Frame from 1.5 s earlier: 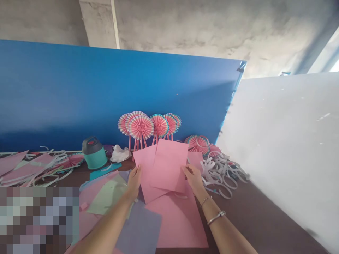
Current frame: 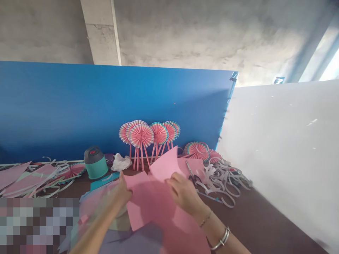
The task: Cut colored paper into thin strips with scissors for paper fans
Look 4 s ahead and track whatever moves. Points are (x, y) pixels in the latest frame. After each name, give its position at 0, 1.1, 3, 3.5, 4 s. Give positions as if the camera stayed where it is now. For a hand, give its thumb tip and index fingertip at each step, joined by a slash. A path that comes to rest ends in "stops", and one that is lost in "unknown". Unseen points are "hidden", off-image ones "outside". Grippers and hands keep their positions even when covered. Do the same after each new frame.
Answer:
black-handled scissors: hidden (189, 168) (182, 188) (187, 186) (188, 185)
pink paper sheet: (142, 201) (138, 204) (133, 203) (136, 203) (138, 209)
pink paper sheet: (166, 168) (182, 167) (117, 186) (117, 186) (111, 189)
left hand: (131, 192)/(126, 174) (168, 213)/(169, 201) (104, 190)/(101, 171) (161, 221)/(166, 207) (118, 194)/(128, 181)
right hand: (173, 186)/(168, 186) (176, 180)/(180, 170) (187, 185)/(184, 184) (195, 187)/(192, 182) (199, 188)/(190, 184)

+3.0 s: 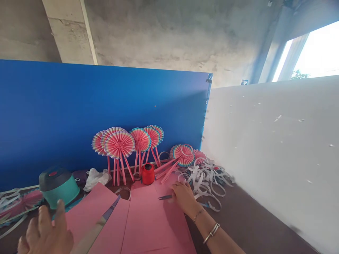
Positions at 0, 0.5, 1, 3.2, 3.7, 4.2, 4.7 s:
black-handled scissors: (169, 197) (175, 193) (176, 192) (172, 179) (172, 178) (173, 177) (172, 185)
pink paper sheet: (113, 229) (114, 230) outside stops
pink paper sheet: (86, 214) (86, 214) (74, 223) (68, 227) stops
pale green paper sheet: (89, 240) (89, 240) (89, 240) (87, 248) (76, 246) (62, 245) (150, 187)
left hand: (71, 221)/(66, 198) (147, 244)/(153, 224) (92, 222)/(106, 201) outside/(98, 241) unknown
right hand: (175, 192)/(171, 191) (183, 193)/(179, 187) (187, 193)/(178, 191) (173, 183)/(171, 175) (173, 184)/(170, 176) (174, 183)/(171, 176) (166, 182)/(161, 187)

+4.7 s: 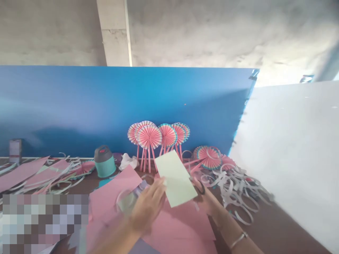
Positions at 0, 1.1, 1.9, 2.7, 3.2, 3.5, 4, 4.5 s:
black-handled scissors: (196, 183) (167, 207) (183, 190) (177, 199) stops
pale green paper sheet: (175, 179) (172, 185) (163, 185) (152, 176) stops
left hand: (159, 192)/(165, 187) (167, 198)/(172, 187) (159, 186)/(161, 184) (148, 178)/(150, 174) stops
right hand: (191, 179)/(184, 183) (178, 211)/(167, 205) (176, 191)/(178, 186) (170, 203)/(171, 198) stops

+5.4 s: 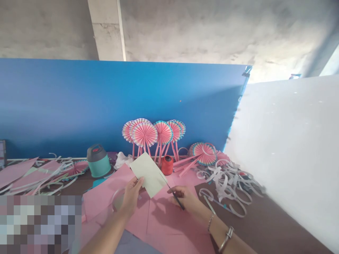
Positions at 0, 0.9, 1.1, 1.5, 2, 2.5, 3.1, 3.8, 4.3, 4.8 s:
pale green paper sheet: (148, 175) (149, 175) (148, 175) (152, 178) (152, 178) (152, 178) (154, 180) (155, 181) (156, 181) (157, 185)
left hand: (145, 177)/(147, 173) (145, 177)/(147, 173) (145, 178)/(147, 173) (147, 179)/(151, 176) (148, 179)/(151, 176) (148, 179)/(151, 177) (151, 181)/(153, 177) (151, 182)/(155, 179) (152, 182)/(155, 179) (154, 185)/(158, 184)

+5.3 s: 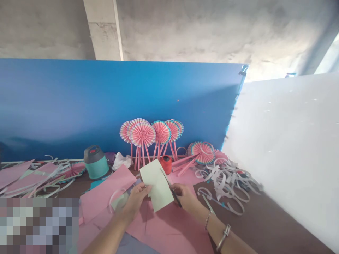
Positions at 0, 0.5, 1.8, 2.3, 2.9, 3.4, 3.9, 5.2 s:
pale green paper sheet: (157, 185) (160, 190) (162, 194) (163, 195) (164, 195) (161, 191) (145, 175) (147, 177)
left hand: (153, 185)/(158, 185) (154, 185)/(159, 190) (155, 188)/(162, 192) (156, 189)/(162, 196) (156, 190)/(162, 197) (155, 187)/(160, 191) (139, 177)/(143, 175) (141, 177)/(148, 177)

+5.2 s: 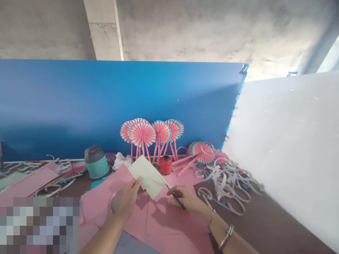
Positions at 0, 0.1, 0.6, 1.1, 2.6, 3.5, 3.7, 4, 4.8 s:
pale green paper sheet: (147, 177) (147, 177) (147, 177) (147, 177) (151, 180) (153, 182) (153, 182) (154, 182) (156, 186)
left hand: (141, 177)/(148, 177) (141, 177)/(147, 176) (142, 177)/(147, 176) (142, 177)/(147, 178) (145, 179)/(151, 179) (149, 181)/(154, 182) (149, 181)/(154, 182) (149, 181)/(154, 183) (152, 184)/(158, 185)

